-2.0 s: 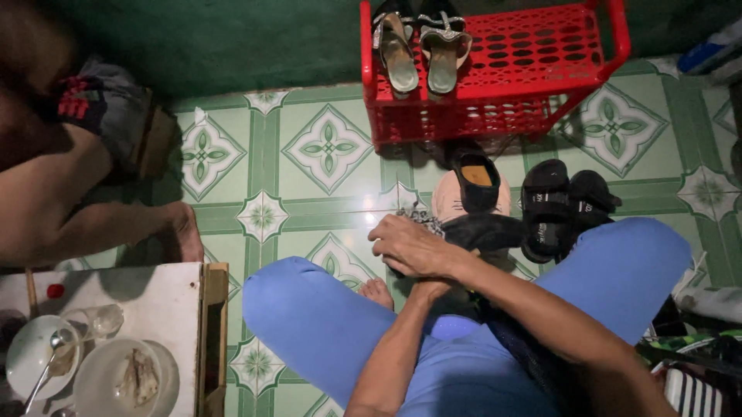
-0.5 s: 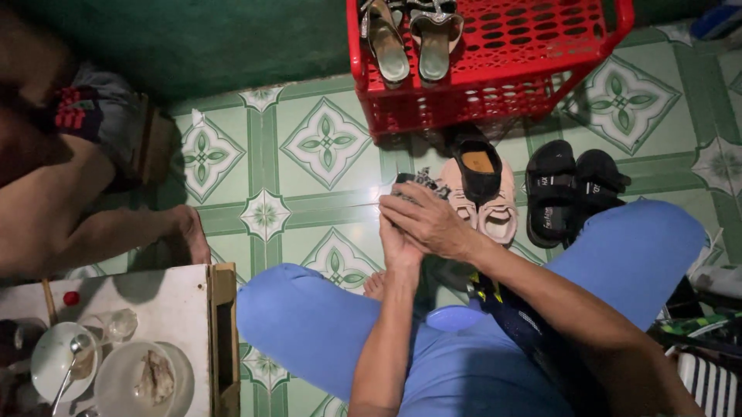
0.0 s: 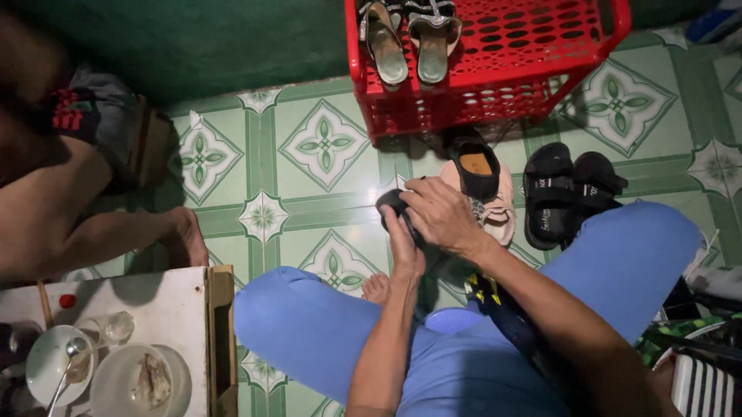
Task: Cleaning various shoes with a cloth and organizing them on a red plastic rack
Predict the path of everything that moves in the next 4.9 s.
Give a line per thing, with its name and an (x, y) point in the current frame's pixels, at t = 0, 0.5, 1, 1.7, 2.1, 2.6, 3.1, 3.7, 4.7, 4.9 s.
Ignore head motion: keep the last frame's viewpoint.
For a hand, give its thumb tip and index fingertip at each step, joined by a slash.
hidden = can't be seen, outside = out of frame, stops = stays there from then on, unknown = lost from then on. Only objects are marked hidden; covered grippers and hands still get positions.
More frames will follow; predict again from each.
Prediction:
black leather loafer: (402, 214) (405, 209) (411, 205) (445, 192) (440, 186) (425, 181) (427, 168) (445, 180) (412, 213) (421, 210)
black-and-white patterned cloth: (464, 206) (438, 207) (452, 179) (470, 144) (470, 157) (455, 142) (448, 178) (437, 170) (418, 164) (393, 200)
left hand: (388, 208)/(412, 198) (391, 215)/(421, 203) (466, 241)/(461, 237) (470, 255)/(462, 251) (421, 184)/(440, 174) (398, 184)/(428, 169) (380, 193)/(414, 176) (384, 202)/(414, 181) (454, 207)/(442, 198) (460, 215)/(453, 194)
right hand: (410, 212)/(405, 191) (406, 216)/(405, 207) (427, 203)/(421, 190) (446, 143)/(449, 118) (448, 145)/(459, 120) (434, 147)/(429, 132) (403, 195)/(394, 184) (380, 193)/(387, 188) (409, 171)/(411, 157) (384, 207)/(385, 194)

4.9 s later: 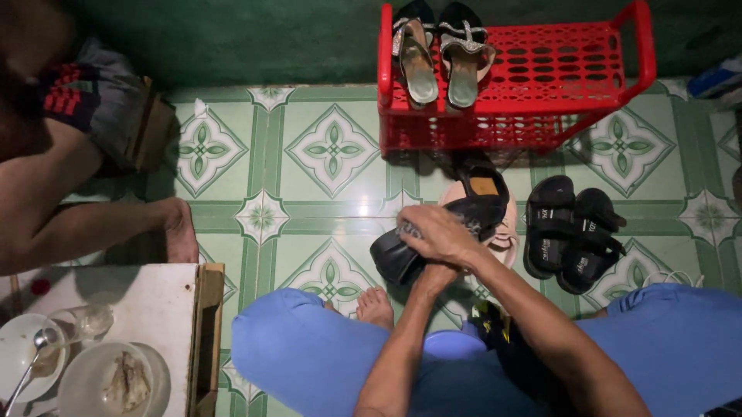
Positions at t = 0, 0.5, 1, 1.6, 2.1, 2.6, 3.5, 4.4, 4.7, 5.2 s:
black leather loafer: (431, 236) (458, 230) (433, 226) (433, 215) (423, 225) (447, 211) (446, 238) (489, 215) (474, 224) (442, 201)
black-and-white patterned cloth: (413, 229) (391, 249) (448, 188) (449, 233) (447, 224) (474, 192) (432, 207) (474, 204) (496, 158) (464, 233)
left hand: (470, 247)/(465, 224) (462, 241)/(458, 232) (446, 220)/(456, 218) (430, 210)/(433, 214) (472, 260)/(472, 245) (463, 243)/(458, 229) (418, 222)/(440, 229) (494, 291)/(485, 283) (489, 278)/(477, 276) (459, 258)/(452, 261)
right hand: (403, 235)/(405, 222) (386, 261)/(377, 249) (460, 208)/(451, 176) (452, 242)/(449, 222) (439, 248)/(443, 208) (468, 215)/(466, 187) (430, 217)/(427, 206) (440, 242)/(437, 235) (468, 187)/(470, 177) (461, 241)/(459, 226)

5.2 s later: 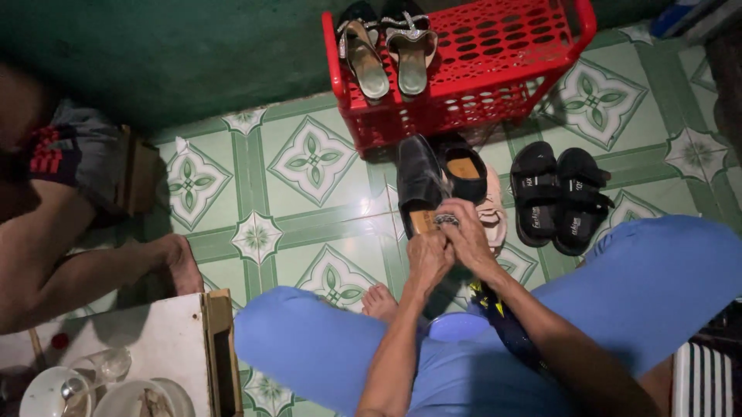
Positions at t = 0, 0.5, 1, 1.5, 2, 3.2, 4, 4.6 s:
black leather loafer: (420, 191) (417, 180) (416, 162) (384, 131) (378, 131) (384, 138) stops
black leather loafer: (461, 168) (461, 168) (461, 168) (461, 168) (461, 168) (469, 213) (446, 214) (469, 229)
black-and-white patterned cloth: (446, 218) (459, 235) (456, 237) (435, 236) (432, 225) (477, 176) (456, 207) (489, 176)
left hand: (450, 242)/(444, 247) (449, 227)/(441, 225) (445, 198)/(433, 201) (411, 151)/(401, 147) (400, 132)/(394, 128) (465, 176)/(458, 194) (425, 170)/(446, 196) (492, 234)/(465, 236)
right hand: (445, 225)/(441, 212) (454, 230)/(456, 216) (447, 227)/(449, 214) (426, 230)/(425, 220) (426, 229)/(425, 220) (476, 178)/(474, 166) (457, 225)/(456, 203) (479, 173)/(476, 169)

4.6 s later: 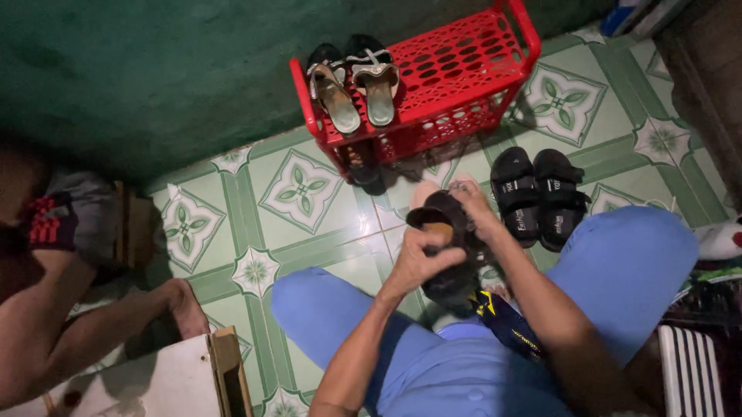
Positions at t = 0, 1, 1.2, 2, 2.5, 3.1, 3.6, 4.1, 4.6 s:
black leather loafer: (445, 246) (413, 199) (417, 208) (415, 217) (420, 222) (407, 236) (394, 244) (421, 233) (414, 216)
black-and-white patterned cloth: (461, 191) (439, 194) (444, 197) (418, 199) (395, 205) (392, 225) (364, 240) (413, 192) (405, 224)
left hand: (458, 250)/(435, 255) (385, 204)/(415, 188) (383, 210)/(416, 193) (364, 211)/(411, 195) (410, 215)/(431, 205) (443, 261)/(447, 245) (446, 265)/(454, 241) (422, 265)/(424, 241) (387, 213)/(406, 210)
right hand: (452, 190)/(449, 186) (426, 198)/(440, 170) (429, 208)/(427, 186) (422, 218)/(414, 197) (396, 214)/(391, 199) (387, 231)/(378, 211) (371, 269)/(354, 245) (416, 209)/(404, 193) (412, 243)/(401, 225)

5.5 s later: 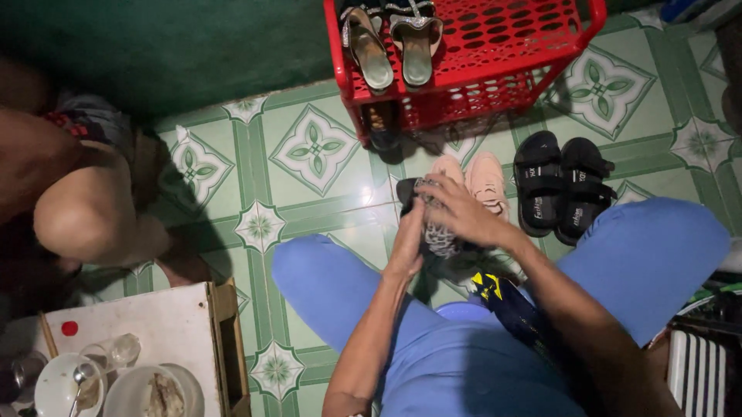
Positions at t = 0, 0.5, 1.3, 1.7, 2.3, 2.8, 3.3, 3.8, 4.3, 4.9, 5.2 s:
black leather loafer: (424, 208) (451, 234) (430, 214) (439, 200) (445, 113) (418, 119) stops
black-and-white patterned cloth: (437, 226) (444, 204) (435, 214) (471, 219) (474, 235) (474, 236) (519, 215) (520, 218) (519, 214) (426, 196) (437, 218)
pink sneaker: (448, 174) (448, 174) (448, 174) (448, 174) (448, 174) (448, 174) (448, 174) (449, 191) (471, 205) (443, 218) (449, 213)
left hand: (427, 204)/(444, 203) (494, 278)/(492, 264) (449, 246)/(446, 243) (453, 230)/(450, 214) (460, 156)/(460, 138) (434, 126)/(429, 115) (456, 153)/(448, 153) (463, 227)/(464, 224) (457, 186)/(464, 190) (413, 198)/(446, 193) (414, 196)/(438, 201)
right hand: (432, 213)/(418, 196) (443, 197)/(438, 183) (444, 233)/(431, 220) (485, 238)/(474, 219) (484, 233)/(489, 217) (481, 237)/(483, 221) (541, 228)/(548, 215) (526, 241)/(533, 220) (530, 222)/(536, 202) (438, 206)/(443, 195) (448, 228)/(438, 205)

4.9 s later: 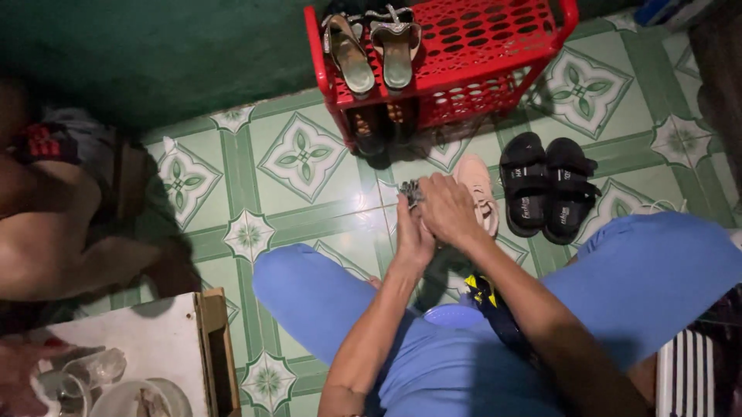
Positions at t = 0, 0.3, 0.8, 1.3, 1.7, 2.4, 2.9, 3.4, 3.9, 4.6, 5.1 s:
black-and-white patterned cloth: (412, 192) (420, 212) (462, 199) (451, 195) (446, 201) (472, 187) (437, 217) (445, 184) (423, 206) (465, 166) (415, 205)
pink sneaker: (429, 214) (435, 210) (452, 239) (434, 205) (418, 191) (441, 176) (413, 187) (443, 214) (423, 194) (434, 210) (437, 205)
left hand: (400, 196)/(432, 191) (400, 195)/(425, 199) (436, 227)/(431, 230) (450, 249)/(442, 244) (453, 257)/(457, 235) (438, 240)/(433, 214) (425, 213)/(397, 190) (424, 234)/(422, 201) (403, 225)/(401, 192) (408, 236)/(411, 202) (415, 233)/(409, 207)
right hand: (423, 202)/(428, 191) (432, 221)/(421, 200) (470, 187)/(449, 177) (451, 198)/(446, 184) (428, 216)/(443, 181) (448, 198)/(473, 175) (426, 223)/(435, 193) (441, 187)/(434, 165) (423, 228)/(409, 215) (455, 183)/(451, 162) (427, 212)/(408, 199)

